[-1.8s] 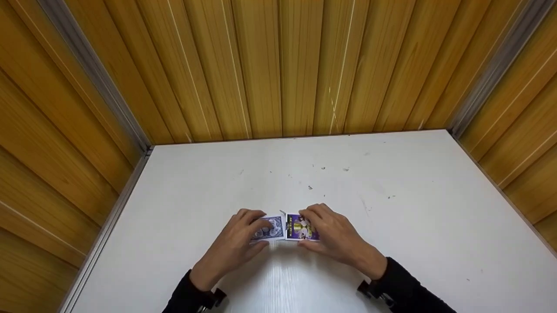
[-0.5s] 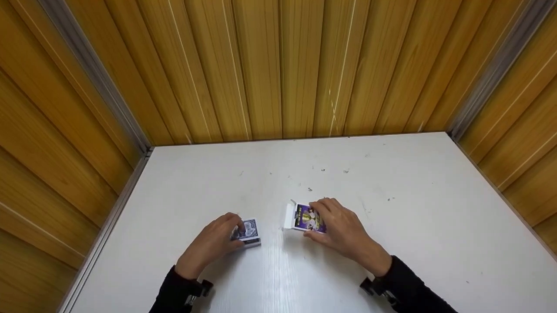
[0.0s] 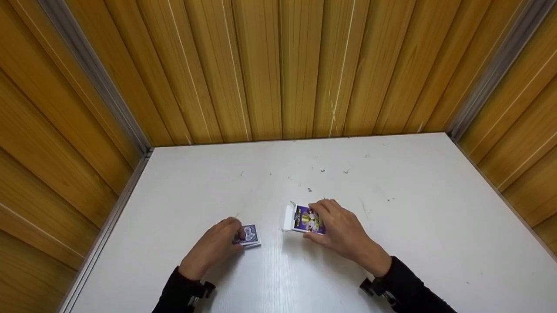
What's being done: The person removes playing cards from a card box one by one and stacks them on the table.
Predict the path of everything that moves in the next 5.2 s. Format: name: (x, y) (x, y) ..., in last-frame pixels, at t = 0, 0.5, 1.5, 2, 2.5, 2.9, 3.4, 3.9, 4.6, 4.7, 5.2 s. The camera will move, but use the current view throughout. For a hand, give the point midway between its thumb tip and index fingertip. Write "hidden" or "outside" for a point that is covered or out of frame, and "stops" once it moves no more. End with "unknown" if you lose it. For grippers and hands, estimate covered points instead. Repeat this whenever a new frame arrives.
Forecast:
purple playing card box: (308, 220) (308, 220) (307, 222) (307, 222) (303, 227) (300, 233) (296, 241) (296, 241) (297, 236) (298, 235) (298, 232)
left hand: (246, 248) (246, 251) (242, 248) (243, 249) (256, 232) (281, 241) (283, 244) (282, 245) (278, 241) (277, 238) (271, 232)
right hand: (311, 225) (311, 225) (310, 227) (310, 227) (306, 232) (302, 238) (297, 244) (297, 245) (299, 241) stops

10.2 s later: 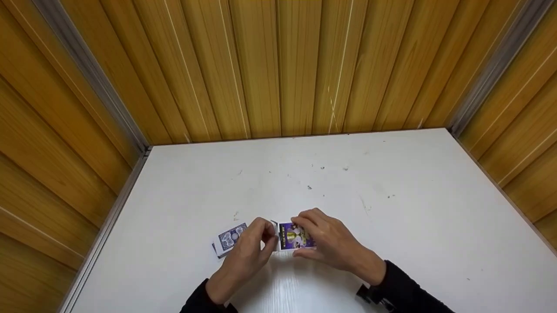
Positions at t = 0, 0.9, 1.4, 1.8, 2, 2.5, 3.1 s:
purple playing card box: (296, 237) (294, 239) (296, 234) (299, 229) (297, 232) (298, 231) (303, 222)
blue-backed playing card: hidden hidden (273, 235) (272, 230) (272, 232) (273, 232) (266, 223)
left hand: (279, 239) (281, 243) (277, 235) (271, 230) (276, 236) (284, 243) (266, 235)
right hand: (297, 241) (296, 243) (298, 238) (300, 234) (299, 236) (299, 236) (305, 227)

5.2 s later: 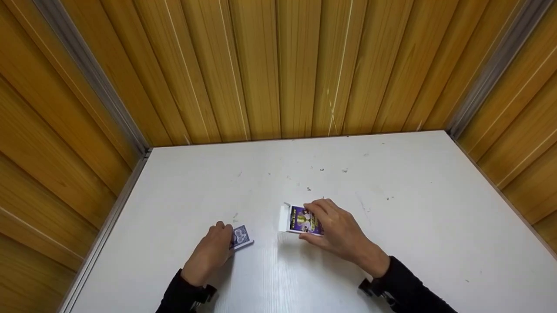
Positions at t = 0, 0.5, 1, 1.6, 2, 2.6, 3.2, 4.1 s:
purple playing card box: (304, 220) (303, 222) (302, 223) (301, 226) (298, 233) (296, 237) (295, 238) (297, 232)
left hand: (234, 243) (236, 241) (235, 249) (245, 231) (284, 246) (279, 240) (283, 242) (275, 234)
right hand: (306, 224) (305, 226) (305, 227) (303, 231) (300, 238) (298, 242) (296, 242) (299, 237)

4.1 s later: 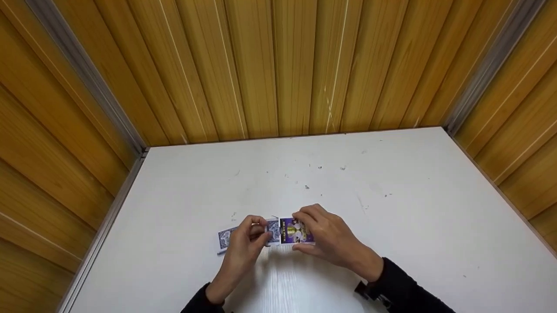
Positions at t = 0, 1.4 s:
blue-backed playing card: (272, 231) (255, 219)
left hand: (274, 233) (256, 232)

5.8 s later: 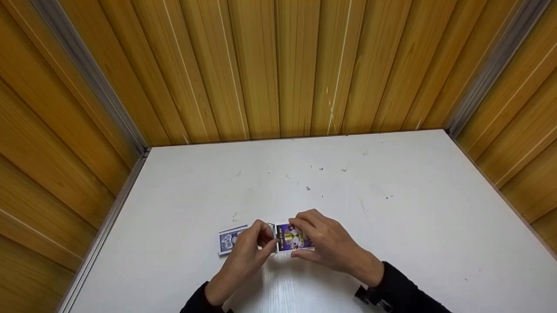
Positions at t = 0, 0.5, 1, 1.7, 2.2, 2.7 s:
purple playing card box: (293, 237) (292, 239) (294, 235) (296, 232) (295, 233) (300, 223)
blue-backed playing card: hidden hidden (272, 236) (269, 234) (269, 235) (263, 224)
left hand: (279, 241) (278, 244) (274, 237) (275, 238) (280, 244) (264, 236)
right hand: (295, 242) (294, 243) (296, 239) (297, 236) (297, 237) (302, 228)

